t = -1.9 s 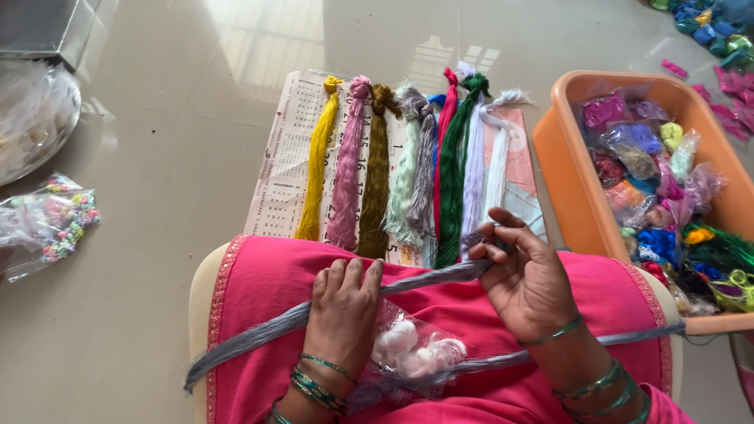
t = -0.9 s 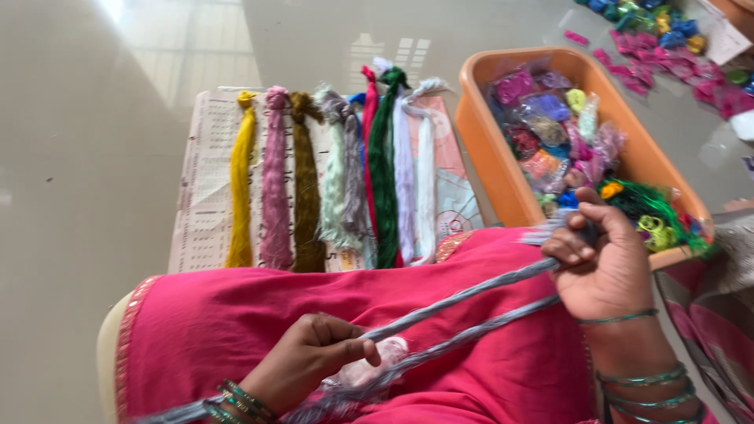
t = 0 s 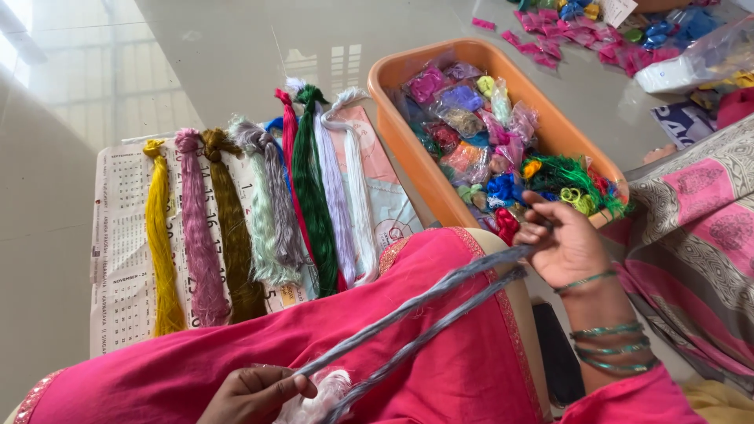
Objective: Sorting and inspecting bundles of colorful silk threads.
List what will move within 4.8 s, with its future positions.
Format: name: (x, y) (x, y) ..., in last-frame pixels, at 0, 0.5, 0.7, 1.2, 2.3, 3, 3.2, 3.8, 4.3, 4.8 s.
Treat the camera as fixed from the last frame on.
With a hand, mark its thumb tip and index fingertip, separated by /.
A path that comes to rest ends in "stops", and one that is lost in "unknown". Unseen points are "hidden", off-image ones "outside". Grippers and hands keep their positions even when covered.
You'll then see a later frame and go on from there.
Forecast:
grey-blue silk thread bundle: (389, 319) (378, 328) (376, 328) (363, 331) (383, 332) (366, 331) (368, 334) (365, 319) (362, 327) (319, 374)
left hand: (296, 378)/(308, 389) (295, 380)/(308, 393) (292, 382)/(307, 394) (304, 392)/(311, 404) (289, 402)/(298, 415) (266, 398)/(269, 410) (265, 399)/(268, 411) (267, 399)/(268, 410) (261, 402)/(263, 414) (254, 421)/outside
right hand: (540, 205)/(529, 199) (542, 229)/(527, 234) outside/(349, 419) (416, 263)/(420, 286) (620, 204)/(600, 196) (528, 260)/(509, 252) (523, 250)/(507, 212) (525, 251)/(503, 219) (528, 240)/(508, 223) (330, 372)/(297, 330)

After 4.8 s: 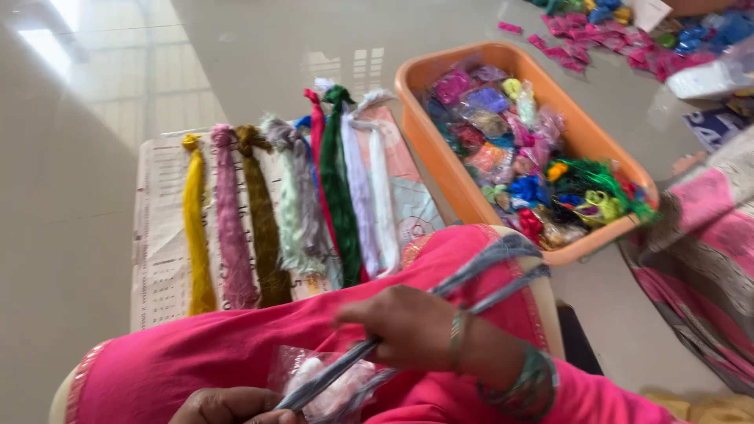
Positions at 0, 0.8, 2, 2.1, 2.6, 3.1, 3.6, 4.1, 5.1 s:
grey-blue silk thread bundle: (348, 359) outside outside outside (174, 422) (186, 410) outside outside outside
left hand: (285, 400)/(288, 408) outside outside outside outside outside outside outside outside
right hand: (361, 356)/(330, 314) (283, 385)/(265, 390) (296, 290)/(285, 284) (310, 279)/(301, 265) (356, 301)/(347, 283) (315, 369)/(302, 343) (296, 353)/(292, 345) (284, 357)/(281, 341) (260, 333)/(250, 327)

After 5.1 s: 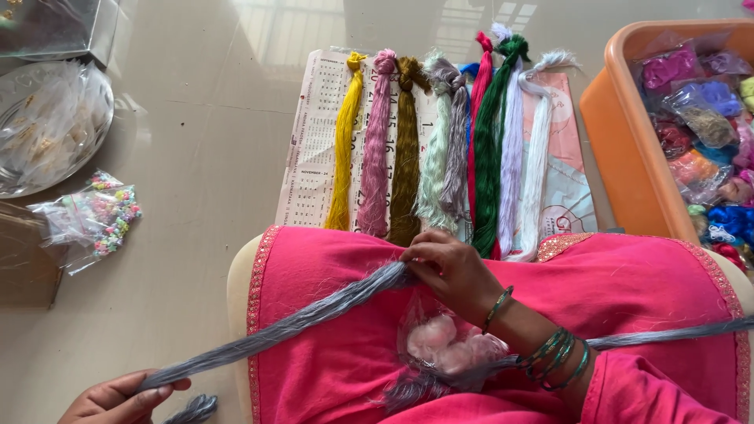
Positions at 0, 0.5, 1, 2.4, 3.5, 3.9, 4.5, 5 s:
grey-blue silk thread bundle: (271, 336) (267, 319) (268, 318) (275, 315) (267, 293) (207, 291) (234, 319) (272, 342)
left hand: (152, 385)/(171, 378) (142, 383)/(154, 384) (145, 382)/(157, 381) (169, 364)/(183, 370) (198, 362)/(207, 356) (220, 377)/(228, 359) (184, 415)/(189, 413) (192, 369)/(184, 334)
right hand: (411, 264)/(403, 255) (421, 237)/(418, 227) (415, 253)/(413, 244) (425, 290)/(411, 257) (389, 162)/(372, 151) (156, 155)/(167, 143) (321, 194)/(313, 158) (405, 237)/(402, 215)

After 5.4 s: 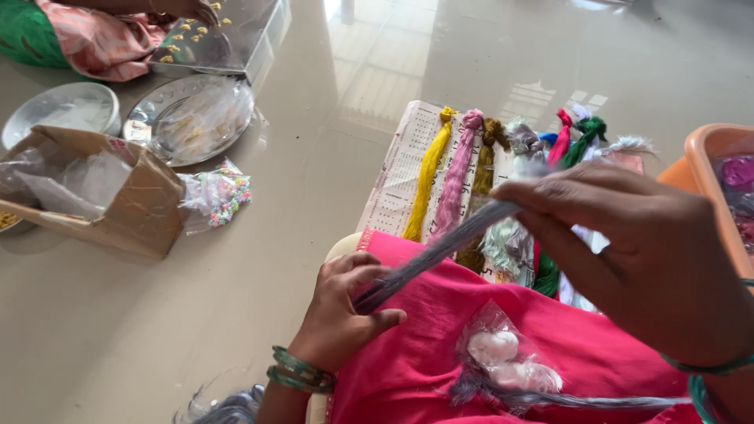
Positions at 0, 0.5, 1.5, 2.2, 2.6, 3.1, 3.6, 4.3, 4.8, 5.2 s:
grey-blue silk thread bundle: (395, 280) (343, 310) (350, 299) (404, 293) (357, 311) (351, 329) (354, 360) (360, 314) (360, 293) (360, 293)
thinner grey-blue silk thread bundle: (589, 403) (589, 403) (589, 403) (589, 403) (589, 403) (589, 403) (589, 403) (589, 403) (589, 403) (587, 367)
left hand: (403, 319)/(388, 266) (295, 326)/(308, 347) (312, 301)/(329, 319) (370, 328)/(386, 295) (310, 326)/(317, 269) (301, 347)/(309, 358) (323, 384)/(337, 379) (317, 341)/(318, 325) (318, 340)/(306, 302) (372, 337)/(366, 290)
right hand: (525, 221)/(509, 184) (462, 279)/(455, 266) (410, 318)/(404, 317) (550, 221)/(520, 199) (495, 276)/(474, 264) (512, 262)/(492, 234) (372, 354)/(359, 350) (597, 262)/(594, 233) (587, 408)/(577, 357) (606, 381)/(590, 357)

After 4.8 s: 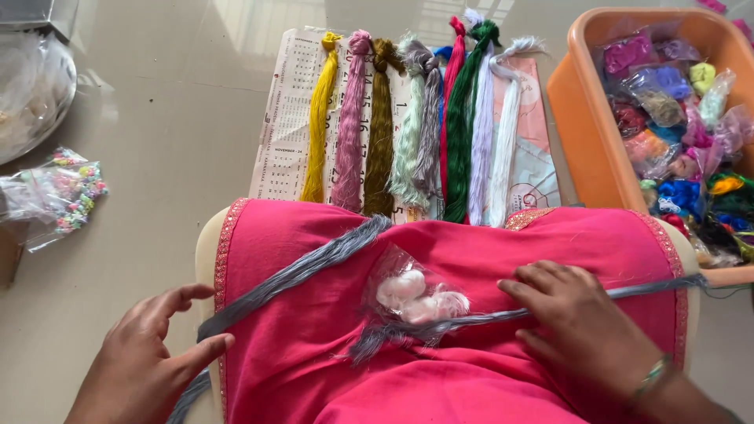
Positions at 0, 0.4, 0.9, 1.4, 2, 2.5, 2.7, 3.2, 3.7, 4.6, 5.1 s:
thinner grey-blue silk thread bundle: (507, 316) (514, 303) (569, 285) (614, 294) (604, 311) (539, 294) (537, 294) (576, 288) (400, 293) (323, 261) hidden
left hand: (230, 337)/(211, 297) (281, 325)/(269, 274) (537, 311)/(536, 280) (533, 347)/(527, 353) (497, 370)/(486, 370) (425, 331)/(424, 339) (421, 328)/(427, 332) (433, 324)/(438, 327) (205, 367)/(212, 360) unknown
right hand: (515, 336)/(502, 290) (529, 307)/(513, 288) (543, 306)/(531, 276) (745, 251)/(752, 212) (735, 302)/(741, 265) (740, 303)/(746, 267) (700, 313)/(701, 248) (675, 299)/(662, 276) (566, 235)/(549, 214) (409, 217)/(403, 211) (415, 221)/(405, 211)

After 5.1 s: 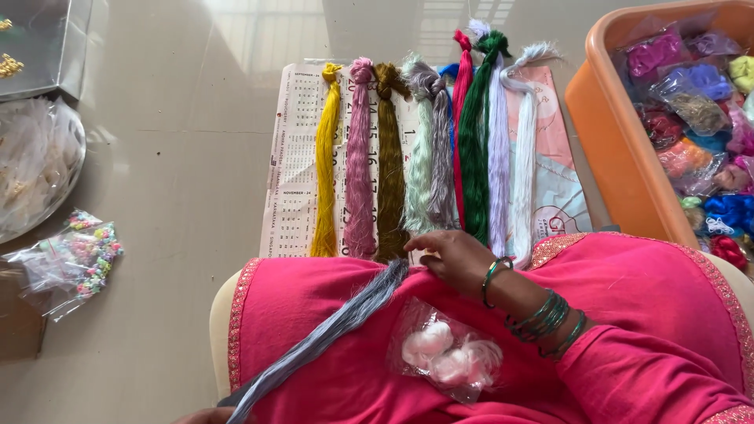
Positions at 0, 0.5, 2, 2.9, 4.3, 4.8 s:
grey-blue silk thread bundle: (318, 339) (318, 339) (386, 266) (411, 221) (444, 240) (456, 234)
right hand: (421, 259)/(409, 249) (426, 284)/(408, 241) (422, 272)/(416, 247) (437, 217)/(422, 217) (452, 231)/(436, 218) (462, 221)/(451, 207)

